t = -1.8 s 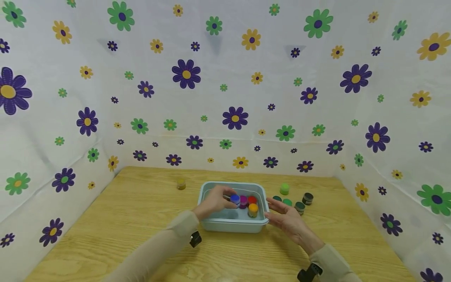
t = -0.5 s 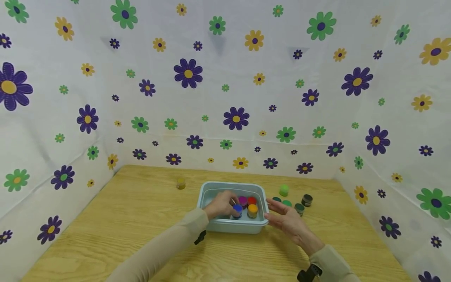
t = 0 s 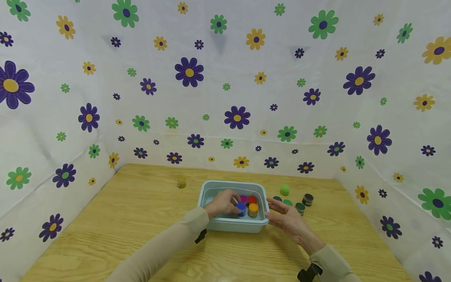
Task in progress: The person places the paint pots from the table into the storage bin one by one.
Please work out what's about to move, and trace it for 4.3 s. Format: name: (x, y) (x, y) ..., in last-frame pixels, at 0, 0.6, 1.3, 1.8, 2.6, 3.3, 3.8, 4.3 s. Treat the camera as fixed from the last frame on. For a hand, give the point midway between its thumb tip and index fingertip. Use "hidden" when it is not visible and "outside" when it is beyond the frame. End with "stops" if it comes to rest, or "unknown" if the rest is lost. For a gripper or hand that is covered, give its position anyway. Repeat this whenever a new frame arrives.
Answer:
left hand: (241, 206) (241, 202) (232, 187) (218, 184) (191, 178) (187, 177) stops

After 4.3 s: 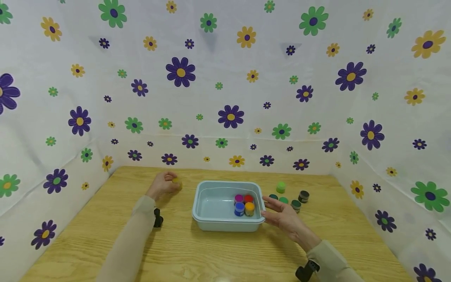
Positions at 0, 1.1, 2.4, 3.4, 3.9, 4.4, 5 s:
mustard yellow paint pot: (177, 183) (190, 177) (223, 191) (229, 199) stops
left hand: (181, 180) (197, 174) (228, 188) (233, 199) (232, 200) (232, 197) (230, 193)

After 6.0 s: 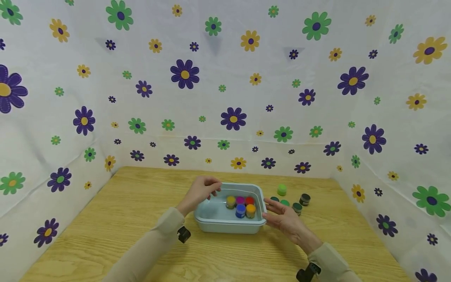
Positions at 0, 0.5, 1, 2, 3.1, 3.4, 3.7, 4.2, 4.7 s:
dark teal paint pot: (275, 200) (275, 200) (275, 200) (275, 200) (272, 198) (271, 193) (268, 190) (258, 190) (243, 192)
left hand: (223, 184) (211, 189) (203, 197) stops
right hand: (264, 203) (270, 203) (280, 196) (274, 193) (270, 195) (267, 191) (264, 187) (255, 187) (241, 190)

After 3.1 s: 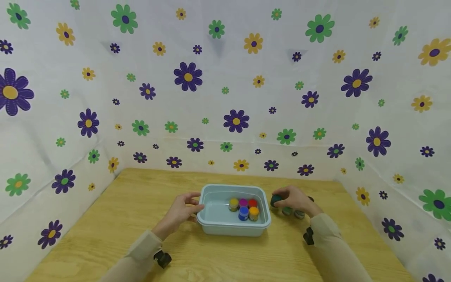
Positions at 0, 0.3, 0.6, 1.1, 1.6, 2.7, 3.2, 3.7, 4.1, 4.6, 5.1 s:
dark teal paint pot: (276, 201) (274, 196) (271, 192) (261, 192) (246, 194) (234, 210) stops
right hand: (273, 197) (270, 193) (267, 190) (258, 189) (244, 192) (232, 210) (233, 211) (232, 211) (233, 208) (243, 195) (254, 191)

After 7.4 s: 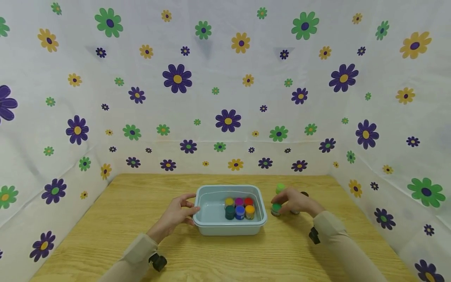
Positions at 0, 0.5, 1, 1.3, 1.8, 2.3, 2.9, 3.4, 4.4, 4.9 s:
bright green paint pot: (276, 208) (274, 206) (270, 202) (268, 197) (260, 190) (243, 190) (223, 192) (216, 191) (220, 201) (219, 205)
right hand: (274, 205) (271, 204) (267, 200) (265, 194) (257, 188) (241, 188) (220, 189) (214, 188) (219, 198) (218, 201)

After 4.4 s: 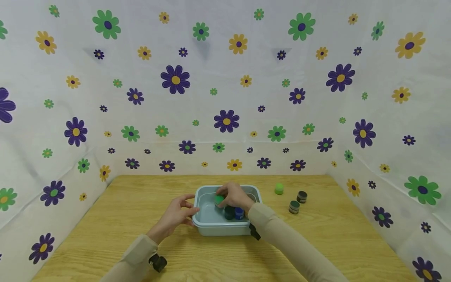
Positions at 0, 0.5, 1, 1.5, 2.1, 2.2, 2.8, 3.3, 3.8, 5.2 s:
dark green paint pot: (294, 207) (294, 207) (294, 207) (294, 207) (294, 207) (294, 207) (294, 207) (294, 207) (294, 206) (275, 201)
right hand: (218, 198) (217, 201) (219, 200) (223, 193) (242, 188) (246, 188) (268, 189) (284, 195) (289, 201) (272, 199)

